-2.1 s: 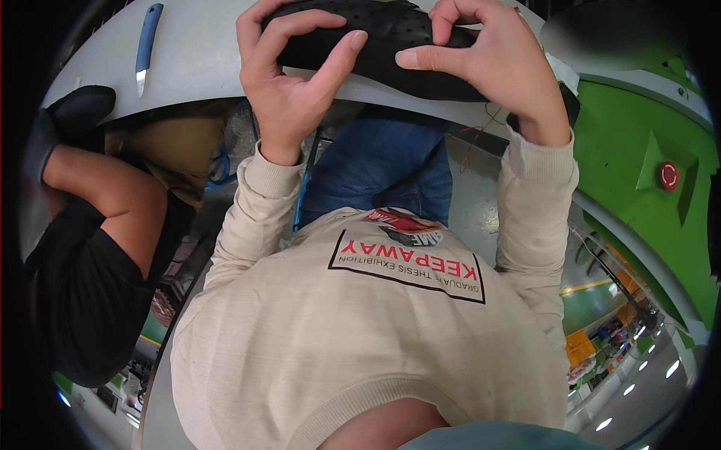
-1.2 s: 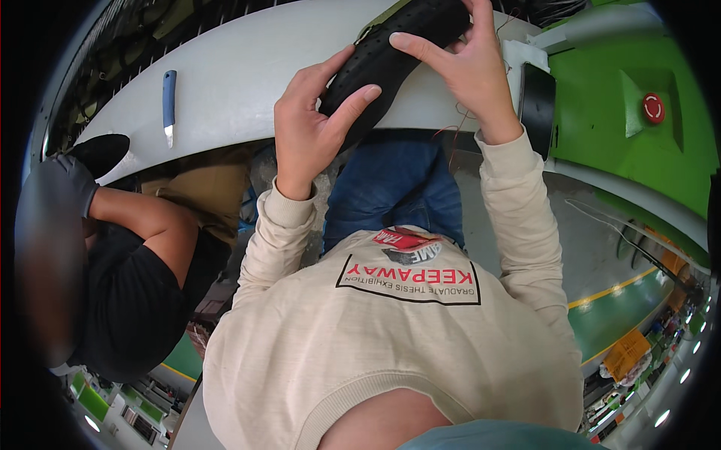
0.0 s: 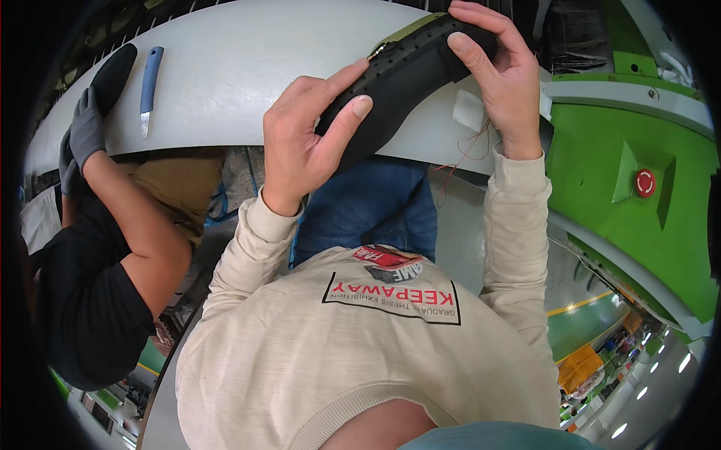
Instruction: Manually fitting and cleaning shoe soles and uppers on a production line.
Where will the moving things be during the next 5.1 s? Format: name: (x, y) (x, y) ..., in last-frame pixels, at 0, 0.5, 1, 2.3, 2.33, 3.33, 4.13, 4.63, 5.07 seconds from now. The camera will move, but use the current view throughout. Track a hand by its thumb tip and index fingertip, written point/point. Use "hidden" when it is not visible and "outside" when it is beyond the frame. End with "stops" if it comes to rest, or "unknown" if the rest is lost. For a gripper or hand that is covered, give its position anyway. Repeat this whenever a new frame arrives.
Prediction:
olive and black shoe with sole attached: (403, 77) (400, 76) (392, 74) (388, 79) (388, 79) (388, 81) (382, 75) (380, 74) (367, 68)
left hand: (365, 104)/(361, 67) (347, 95)/(345, 68) (332, 84)/(333, 77) (340, 89)/(333, 84) (340, 88)/(332, 84) (301, 79)/(322, 88) (256, 114)/(309, 113) (280, 112)/(322, 125) (253, 100)/(301, 117)
right hand: (456, 39)/(462, 14) (437, 34)/(446, 12) (425, 11)/outside (433, 6)/outside (433, 6)/outside (443, 6)/outside (467, 19)/(450, 12) (477, 17)/(453, 11) (480, 11)/(461, 10)

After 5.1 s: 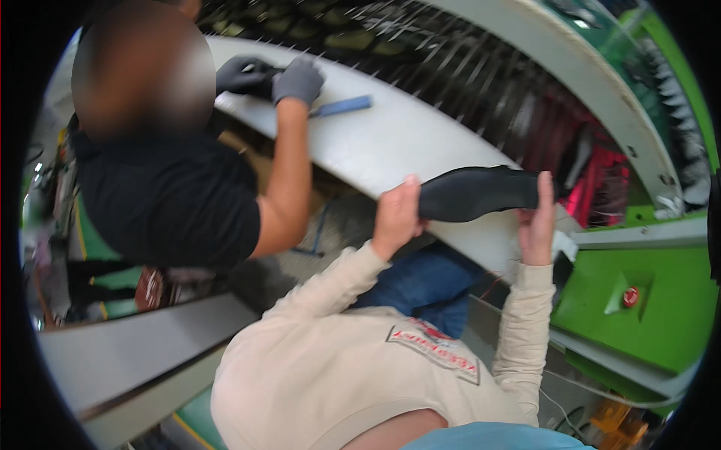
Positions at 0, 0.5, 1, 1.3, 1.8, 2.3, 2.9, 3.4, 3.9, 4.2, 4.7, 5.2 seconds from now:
olive and black shoe with sole attached: (479, 192) (607, 96) outside outside outside stops
black rubber sole: hidden hidden outside outside (569, 2) (566, 32) (570, 219) (532, 285) (549, 276) (544, 256) (550, 254) (542, 253)
olive and black shoe upper on a last: hidden hidden hidden hidden hidden hidden hidden hidden (578, 168) (524, 176) (510, 173) (529, 203)
left hand: (411, 175)/(429, 203) (433, 161)/(432, 172) (437, 173)/(433, 178) (439, 170)/(435, 176) (436, 161)/(435, 167) (436, 170)/(432, 173) (527, 181)/(523, 175) (599, 225)/(602, 219) (566, 166)/(562, 160) (513, 181)/(526, 157) (533, 166)/(530, 136) (549, 202)/(559, 179)

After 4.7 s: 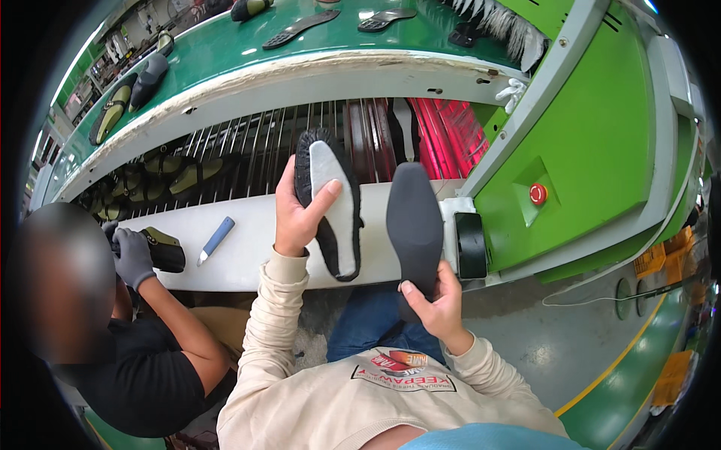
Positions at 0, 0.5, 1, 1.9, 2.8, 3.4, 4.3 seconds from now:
black rubber sole: (415, 234) (384, 248) (358, 252) (381, 228) (378, 231) (354, 239) (357, 238)
olive and black shoe upper on a last: (329, 205) (343, 221) (340, 201) (339, 213) (336, 211) (335, 196) (340, 197)
left hand: (340, 185)/(326, 162) (357, 205)/(356, 179) (346, 219)/(351, 176) (348, 190)/(342, 163) (349, 187)/(331, 163) (306, 183)/(338, 155) (294, 188)/(346, 161)
right hand: (405, 286)/(413, 266) (390, 285)/(391, 266) (374, 288)/(370, 272) (393, 260)/(396, 249) (389, 261)/(391, 250) (375, 264)/(374, 255) (375, 262)/(373, 254)

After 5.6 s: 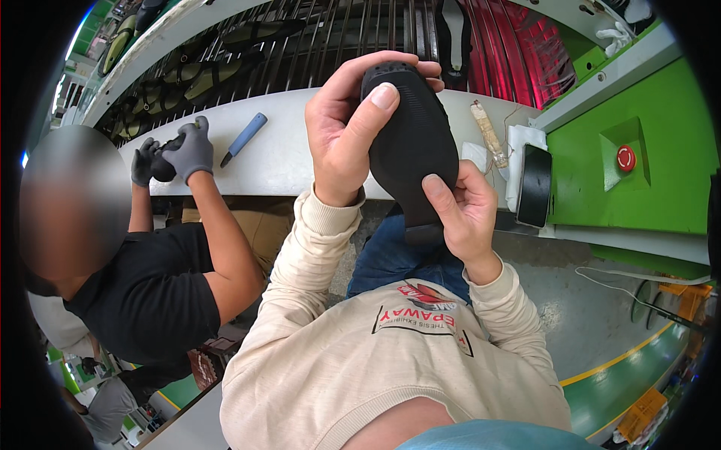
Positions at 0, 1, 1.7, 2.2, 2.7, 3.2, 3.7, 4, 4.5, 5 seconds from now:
black rubber sole: (413, 153) (427, 167) (428, 203) (425, 197) (425, 129) (440, 123) (443, 128) (421, 140) (388, 161) (365, 185)
olive and black shoe upper on a last: (397, 101) (418, 122) (414, 150) (419, 144) (408, 117) (417, 116) (425, 119) (414, 127) (385, 143) (364, 155)
left hand: (391, 92)/(410, 55) (409, 117)/(434, 82) (419, 155)/(439, 116) (405, 141)/(442, 109) (357, 55)/(426, 56) (372, 46)/(436, 58) (419, 91)/(424, 63) (382, 113)/(405, 76) (321, 136)/(358, 97) (343, 154)/(343, 121)
right hand: (427, 184)/(426, 175) (440, 118)/(454, 146) (434, 157)/(462, 183) (434, 150)/(463, 179) (412, 95)/(439, 88) (425, 84)/(448, 72) (432, 101)/(455, 87) (433, 130)/(446, 125) (399, 156)/(418, 147) (374, 173)/(403, 163)

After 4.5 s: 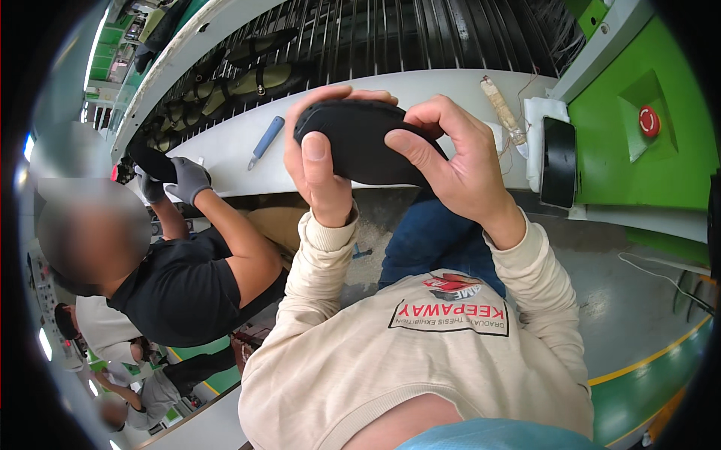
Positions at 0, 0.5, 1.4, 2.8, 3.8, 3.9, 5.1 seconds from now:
black rubber sole: (377, 146) (360, 172) (374, 184) (447, 150) (362, 99) (359, 99) (343, 124)
olive and black shoe upper on a last: (372, 129) (355, 143) (361, 153) (385, 105) (326, 79) (323, 80) (310, 111)
left hand: (303, 132)/(343, 91) (332, 145)/(334, 114) (353, 152)/(361, 125) (425, 121)/(360, 48) (252, 71)/(298, 35) (251, 72)/(297, 36) (318, 106)/(299, 78)
right hand: (389, 141)/(410, 130) (366, 159)/(400, 147) (388, 173)/(427, 163) (418, 167)/(443, 112) (344, 120)/(369, 68) (341, 119)/(366, 68) (336, 144)/(338, 98)

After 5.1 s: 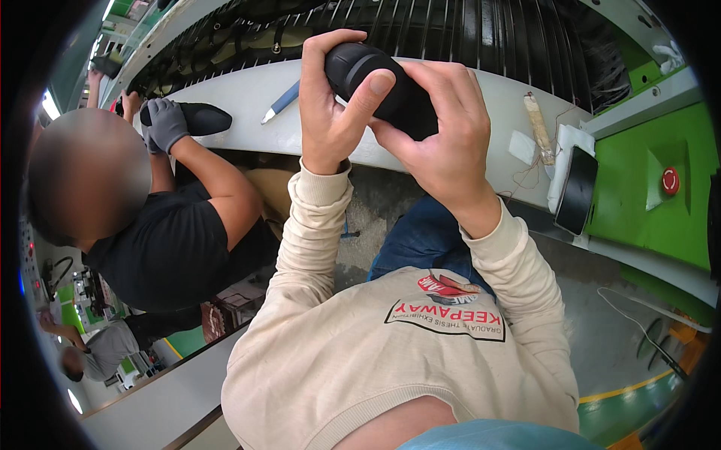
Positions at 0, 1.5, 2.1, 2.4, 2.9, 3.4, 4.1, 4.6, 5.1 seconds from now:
black rubber sole: (400, 99) (393, 172) (404, 165) (421, 154) (417, 154) (409, 152) (404, 153) (415, 141) (439, 142)
olive and black shoe upper on a last: (366, 74) (378, 153) (400, 138) (418, 125) (416, 128) (408, 125) (400, 126) (418, 116) (434, 116)
left hand: (383, 71)/(360, 36) (364, 165)/(349, 140) (356, 143)/(352, 127) (347, 132)/(354, 120) (349, 133)/(355, 121) (376, 129)/(362, 117) (380, 133)/(366, 124) (381, 105)/(355, 84) (422, 145)/(405, 117)
right hand: (382, 118)/(404, 70) (380, 168)/(385, 148) (446, 157)/(453, 128) (478, 151)/(480, 133) (469, 145)/(474, 132) (440, 145)/(445, 129) (426, 145)/(434, 129) (431, 138)/(440, 117) (454, 108)/(487, 73)

